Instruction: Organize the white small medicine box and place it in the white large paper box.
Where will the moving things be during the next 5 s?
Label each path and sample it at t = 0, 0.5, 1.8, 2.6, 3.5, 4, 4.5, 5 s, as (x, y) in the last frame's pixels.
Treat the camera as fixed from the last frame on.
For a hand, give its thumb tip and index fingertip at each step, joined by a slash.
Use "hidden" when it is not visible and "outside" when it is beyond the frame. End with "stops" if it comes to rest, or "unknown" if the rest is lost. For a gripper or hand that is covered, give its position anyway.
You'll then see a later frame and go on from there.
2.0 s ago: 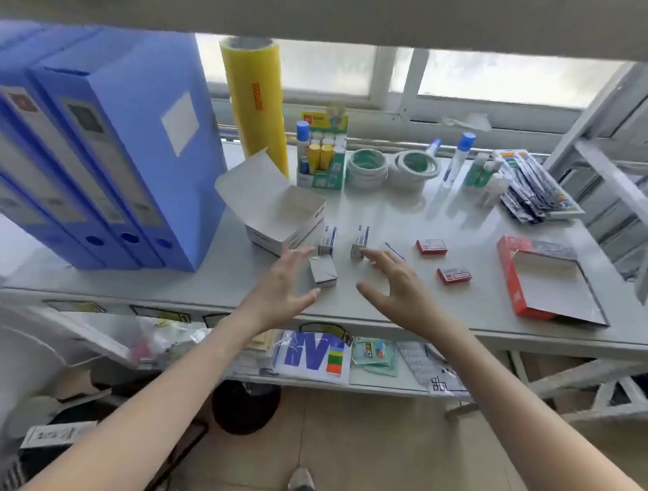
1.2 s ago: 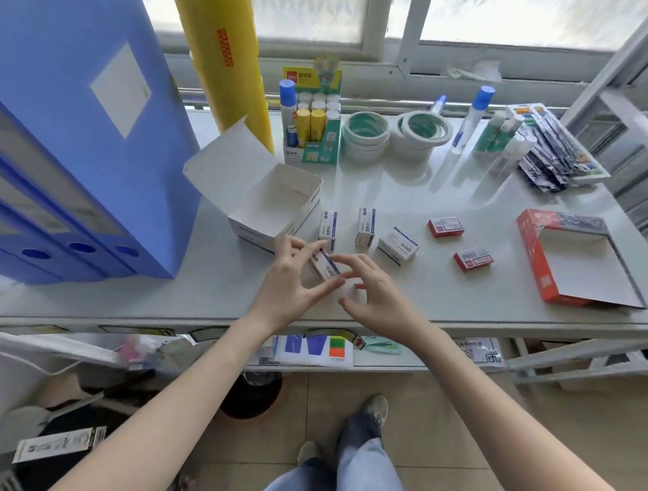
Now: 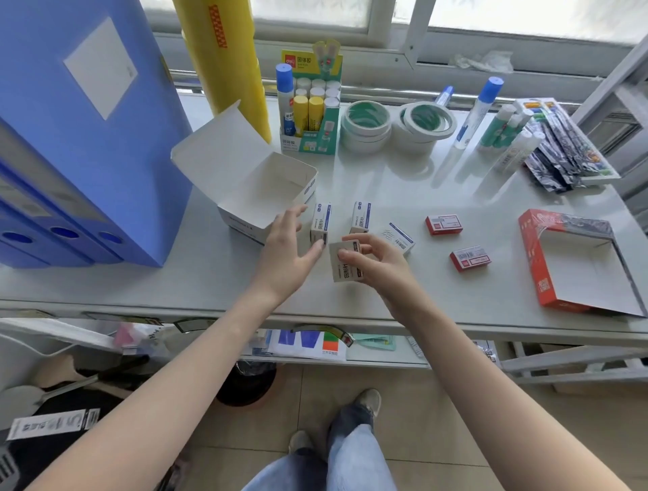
large white paper box with lid: (261, 190) (261, 190) (261, 190) (260, 184) (298, 213) (305, 220) stops
small white box with blue stripe: (346, 261) (360, 251) (341, 269) (317, 270) (347, 213) (342, 215) (316, 204) (300, 209)
small white box with blue stripe: (321, 222) (331, 225) (333, 251) (327, 234) (369, 191) (363, 191) (339, 194) (317, 203)
left hand: (320, 241)/(307, 206) (327, 241)/(331, 212) (340, 274)/(334, 247) (296, 236)/(297, 203) (333, 245)/(344, 234) (321, 206)/(326, 180) (307, 196)/(307, 201) (300, 203)/(295, 208)
right hand: (338, 253)/(339, 239) (362, 242)/(360, 230) (339, 240)/(345, 208) (323, 255)/(327, 229) (358, 218)/(361, 191) (350, 215)/(356, 192) (324, 220)/(331, 185) (309, 221)/(315, 196)

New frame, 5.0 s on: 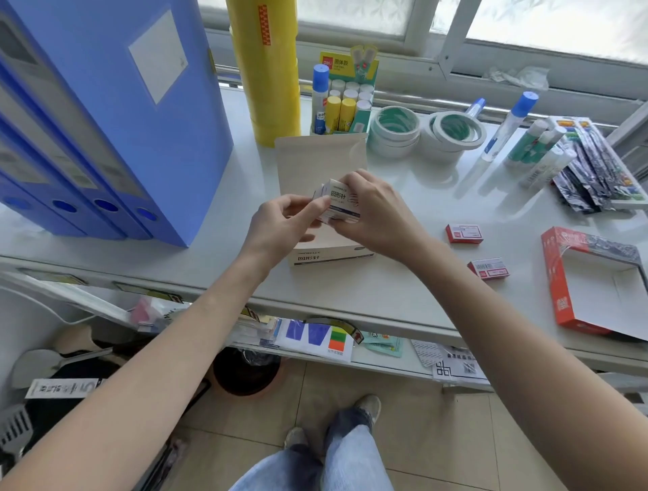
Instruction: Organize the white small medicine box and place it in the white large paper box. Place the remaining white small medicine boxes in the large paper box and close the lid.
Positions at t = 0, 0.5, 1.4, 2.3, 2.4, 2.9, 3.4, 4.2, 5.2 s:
small white box with blue stripe: (325, 203) hidden hidden hidden hidden hidden (314, 229) stops
small white box with blue stripe: (342, 199) (304, 214) (302, 212) (301, 211) (301, 211) (305, 210) stops
small white box with blue stripe: (386, 217) (386, 217) (386, 217) (386, 217) (386, 217) (386, 217) (393, 226) (386, 199) (382, 190)
small white box with blue stripe: (409, 246) (409, 246) (409, 246) (409, 246) (409, 246) (409, 246) (416, 241) (432, 196) (421, 201)
left hand: (327, 198)/(320, 202) (293, 231)/(301, 217) (299, 239)/(296, 212) (295, 231)/(299, 208) (299, 231)/(296, 211) (359, 211)/(356, 181) (392, 226)/(396, 194) (402, 206)/(380, 160) (384, 199)/(377, 182)
right hand: (333, 216)/(340, 193) (307, 231)/(309, 211) (317, 225)/(321, 202) (317, 225)/(323, 218) (320, 225)/(323, 220) (405, 210)/(401, 200) (402, 243)/(416, 234) (414, 193)/(423, 181) (397, 193)/(400, 189)

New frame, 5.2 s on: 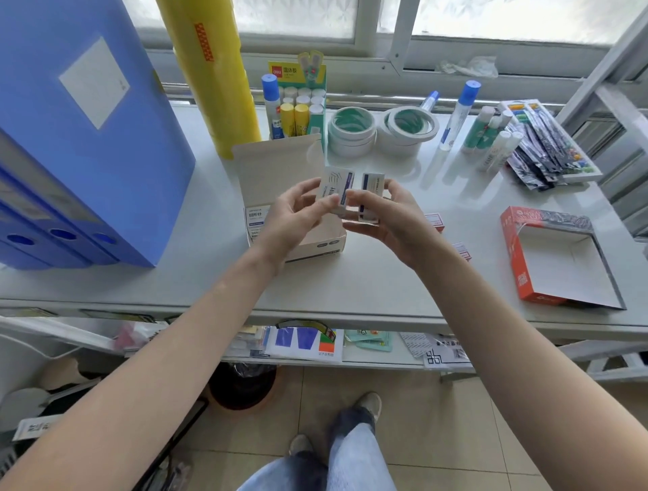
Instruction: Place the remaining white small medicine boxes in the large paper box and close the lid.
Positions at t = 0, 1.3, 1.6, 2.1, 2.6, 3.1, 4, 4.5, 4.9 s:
large white paper box with lid: (290, 208) (290, 208) (290, 208) (290, 213) (294, 213) (296, 213) (298, 216) (298, 216) (300, 221)
small white box with blue stripe: (335, 189) (327, 198) (326, 219) (319, 224) (312, 229) (306, 233) stops
small white box with blue stripe: (371, 196) (337, 185) (325, 198) (308, 211) (298, 217) (304, 214) stops
left hand: (336, 198)/(330, 182) (337, 196)/(332, 174) (327, 199)/(313, 180) (270, 214)/(242, 178) (272, 237)/(242, 190) (271, 240)/(248, 195) (295, 235)/(257, 201) (296, 237)/(260, 199) (251, 208)/(255, 192)
right hand: (348, 191)/(354, 187) (336, 187)/(353, 174) (318, 222)/(313, 169) (307, 224)/(309, 205) (299, 237)/(296, 210) (310, 233)/(333, 149) (316, 232)/(331, 190) (307, 237)/(329, 185) (340, 199)/(334, 175)

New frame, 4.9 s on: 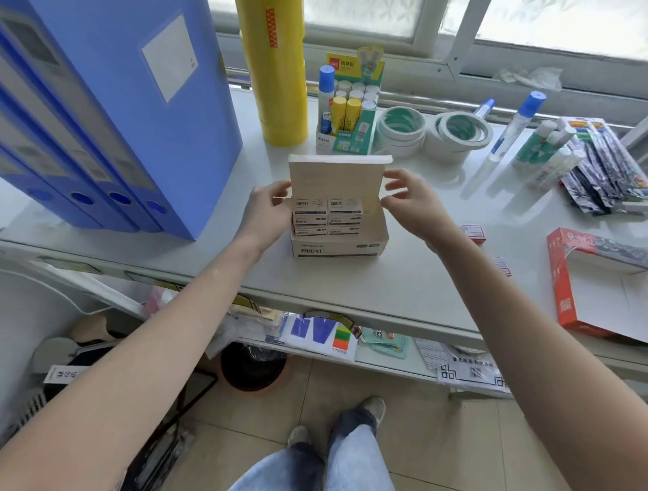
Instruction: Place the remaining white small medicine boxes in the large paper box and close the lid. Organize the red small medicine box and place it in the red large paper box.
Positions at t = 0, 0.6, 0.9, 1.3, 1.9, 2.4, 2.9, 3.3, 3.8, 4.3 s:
large white paper box with lid: (339, 215) (338, 229) (339, 227) (339, 223) (337, 219) (284, 188) (276, 187) (266, 185) stops
small red box: (502, 268) (502, 268) (502, 268) (502, 268) (502, 268) (502, 268) (502, 268) (502, 268) (489, 267) (496, 245)
left hand: (295, 196)/(300, 180) (305, 231)/(303, 213) (308, 230)/(304, 216) (306, 240)/(304, 231) (314, 221)/(310, 222) (253, 185)/(245, 179) (297, 183)/(282, 147) (427, 242)/(426, 224) (488, 285)/(477, 252) (477, 231)/(485, 238)
right hand: (384, 198)/(380, 173) (378, 226)/(368, 211) (379, 226)/(371, 214) (381, 235)/(370, 226) (360, 220)/(359, 224) (298, 190)/(312, 185) (340, 185)/(354, 170) (485, 239)/(479, 217) (514, 278)/(499, 260) (512, 246)/(508, 240)

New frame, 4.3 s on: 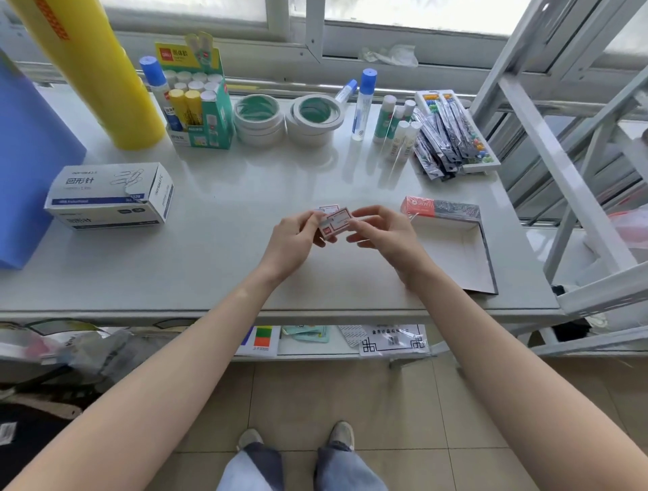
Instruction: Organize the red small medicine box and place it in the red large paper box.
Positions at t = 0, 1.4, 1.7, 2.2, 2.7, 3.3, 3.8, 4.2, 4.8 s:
small red box: (327, 211) (342, 234) (334, 223) (367, 220) (395, 234) (438, 244) (418, 234) (416, 232) (394, 232)
small red box: (336, 223) (342, 216) (340, 213) (373, 211) (403, 226) (450, 236) (430, 227) (425, 223) (400, 223)
large red open paper box: (451, 244) (451, 244) (451, 244) (451, 244) (451, 244) (451, 244) (439, 248) (440, 248) (413, 247)
left hand: (319, 212)/(332, 217) (339, 204)/(342, 206) (334, 202)/(340, 192) (357, 204)/(348, 199) (388, 221)/(388, 208) (413, 229)/(398, 207) (417, 236)/(404, 205) (409, 241)/(407, 208) (387, 237)/(373, 200)
right hand: (350, 222)/(351, 216) (345, 212)/(345, 200) (333, 217)/(358, 190) (372, 224)/(377, 202) (397, 242)/(406, 214) (443, 248)/(450, 234) (422, 235)/(430, 226) (434, 233)/(431, 215) (421, 234)/(416, 213)

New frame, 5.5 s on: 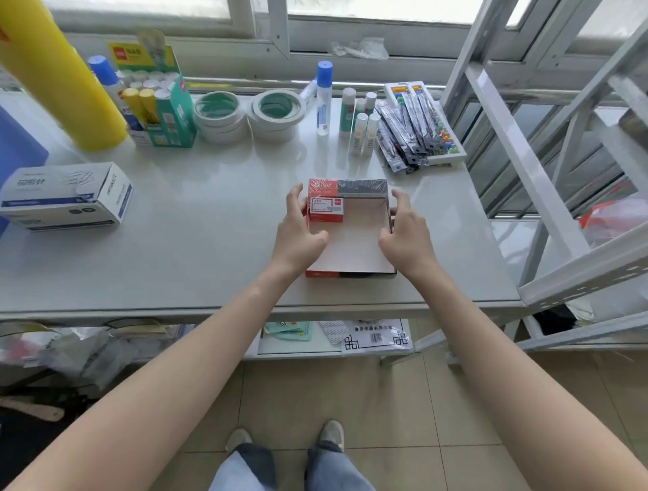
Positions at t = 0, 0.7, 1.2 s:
small red box: (325, 217) (170, 206) (174, 206)
small red box: (326, 207) (169, 195) (173, 195)
large red open paper box: (350, 229) (176, 215) (176, 215)
left hand: (321, 233)/(303, 184) (161, 219)/(150, 172) (164, 222)/(148, 173)
right hand: (393, 229)/(391, 194) (236, 210)/(233, 197) (233, 212)/(233, 204)

